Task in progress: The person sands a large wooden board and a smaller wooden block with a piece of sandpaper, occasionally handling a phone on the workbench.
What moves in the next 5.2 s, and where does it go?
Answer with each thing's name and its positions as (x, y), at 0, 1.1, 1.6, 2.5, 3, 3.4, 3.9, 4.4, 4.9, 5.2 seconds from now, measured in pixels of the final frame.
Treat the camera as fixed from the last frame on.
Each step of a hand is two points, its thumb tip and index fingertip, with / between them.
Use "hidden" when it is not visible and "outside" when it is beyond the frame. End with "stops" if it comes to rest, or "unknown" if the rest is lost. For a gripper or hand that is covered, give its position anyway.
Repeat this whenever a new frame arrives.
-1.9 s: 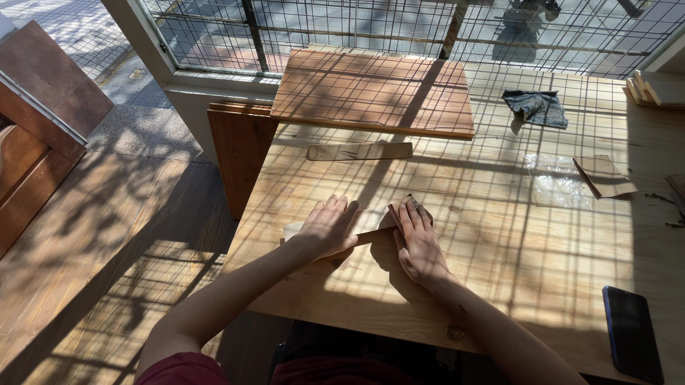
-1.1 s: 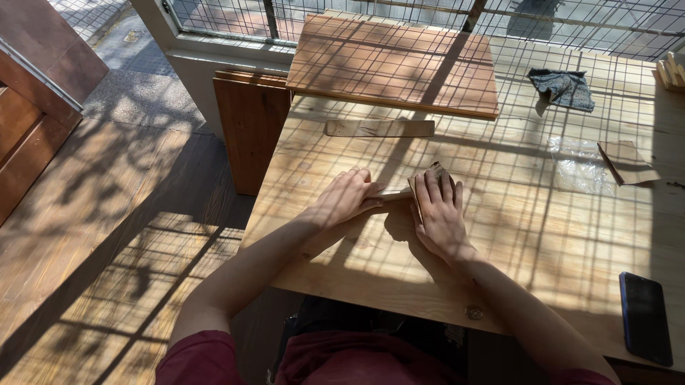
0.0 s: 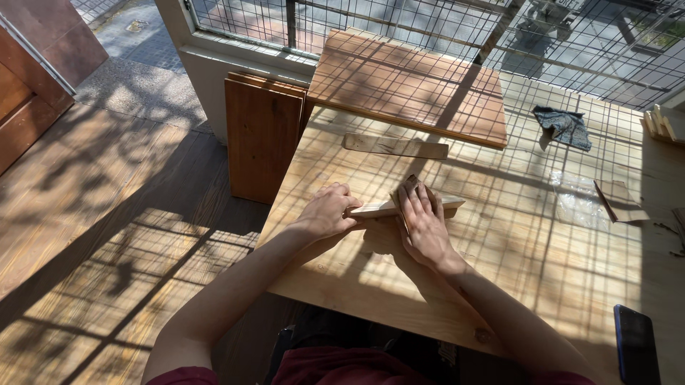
pale wooden block: (400, 207) (440, 196) (387, 200) (367, 199) (365, 197) (368, 201) (364, 179) (379, 218) (376, 209) (379, 198)
folded reddish sandpaper piece: (415, 199) (451, 226) (463, 213) (440, 188) (440, 195) (443, 191) (509, 170) (475, 179) (439, 190) (439, 188)
left hand: (355, 223)/(358, 211) (458, 206)/(450, 189) (408, 202)/(418, 193) (406, 210)/(431, 186) (403, 208)/(426, 184) (408, 212)/(433, 188) (404, 181)/(408, 149) (420, 225)/(405, 214) (376, 225)/(374, 199) (359, 216)/(348, 196)
right hand: (398, 226)/(400, 190) (444, 236)/(436, 214) (456, 221)/(442, 209) (434, 198)/(423, 192) (429, 200)/(420, 190) (434, 203)/(423, 194) (514, 176)/(508, 159) (469, 188)/(465, 173) (419, 209)/(422, 178) (423, 213)/(424, 177)

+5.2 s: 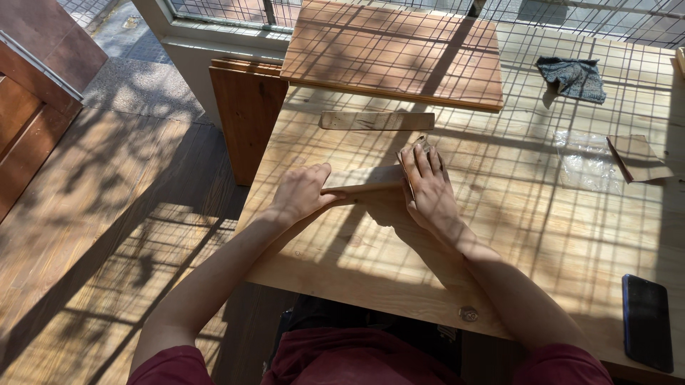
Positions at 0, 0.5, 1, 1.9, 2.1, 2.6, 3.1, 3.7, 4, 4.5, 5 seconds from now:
pale wooden block: (359, 180) (374, 173) (410, 176) (403, 173) (403, 172) (402, 163) (351, 147) (361, 193) (362, 180) (356, 180) (353, 181)
folded reddish sandpaper piece: (421, 164) (440, 160) (395, 174) (408, 166) (399, 165) (448, 152) (390, 180) (419, 167) (415, 168) (425, 166) (404, 187)
left hand: (338, 200)/(326, 180) (357, 191)/(353, 173) (360, 194)/(369, 168) (353, 195)/(364, 168) (353, 192)/(365, 167) (360, 182)/(354, 166) (342, 140)/(340, 137) (376, 193)/(358, 162) (369, 201)/(361, 171) (365, 186)/(374, 174) (364, 183)/(374, 170)
right hand: (406, 191)/(404, 153) (421, 196)/(428, 144) (390, 205)/(387, 163) (391, 194)/(399, 157) (393, 193)/(405, 154) (429, 165)/(437, 148) (390, 205)/(380, 182) (411, 191)/(406, 162) (400, 195)/(396, 165) (404, 191)/(404, 159) (383, 208)/(398, 174)

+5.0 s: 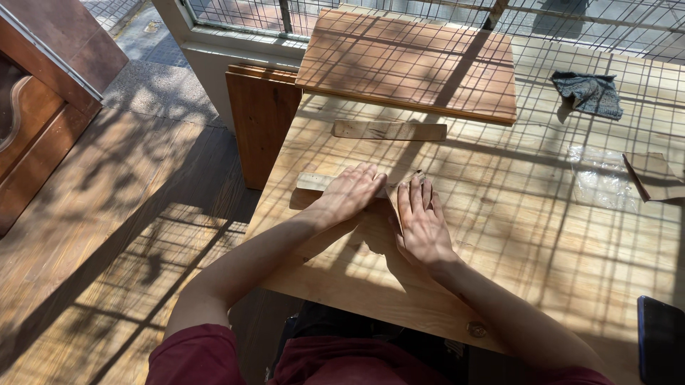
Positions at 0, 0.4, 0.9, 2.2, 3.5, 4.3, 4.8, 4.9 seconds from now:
pale wooden block: (359, 188) (358, 189) (358, 186) (357, 184) (361, 183) (375, 189) (375, 204) (385, 205)
folded reddish sandpaper piece: (410, 196) (414, 185) (411, 190) (416, 192) (447, 180) (428, 164) (413, 169) (443, 151)
left hand: (370, 191)/(380, 178) (372, 191)/(381, 181) (374, 188)/(382, 178) (368, 191)/(380, 179) (368, 183)/(378, 174) (383, 210)/(389, 180) (391, 220)/(396, 183) (391, 224)/(399, 186)
right hand: (388, 216)/(404, 182) (395, 212)/(406, 175) (401, 227)/(408, 181) (401, 222)/(414, 180) (434, 185)/(427, 169) (406, 190)/(409, 157) (411, 205)/(415, 151) (418, 196)/(432, 139)

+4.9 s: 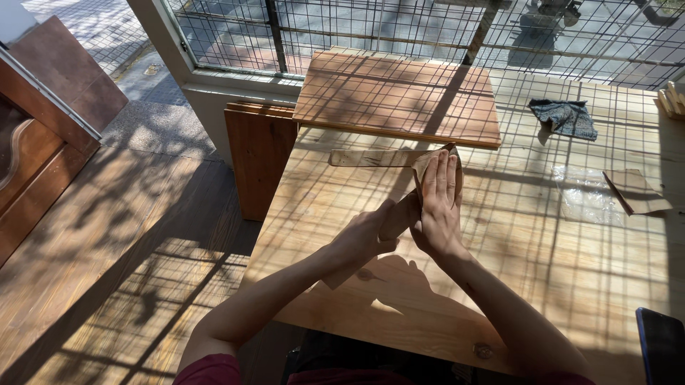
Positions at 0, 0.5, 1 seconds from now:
folded reddish sandpaper piece: (438, 174) (421, 188) (437, 186)
left hand: (393, 246)/(397, 209) (391, 242)/(390, 209) (381, 243)/(380, 209)
right hand: (417, 218)/(426, 163) (404, 212)/(420, 173) (426, 203)/(429, 171)

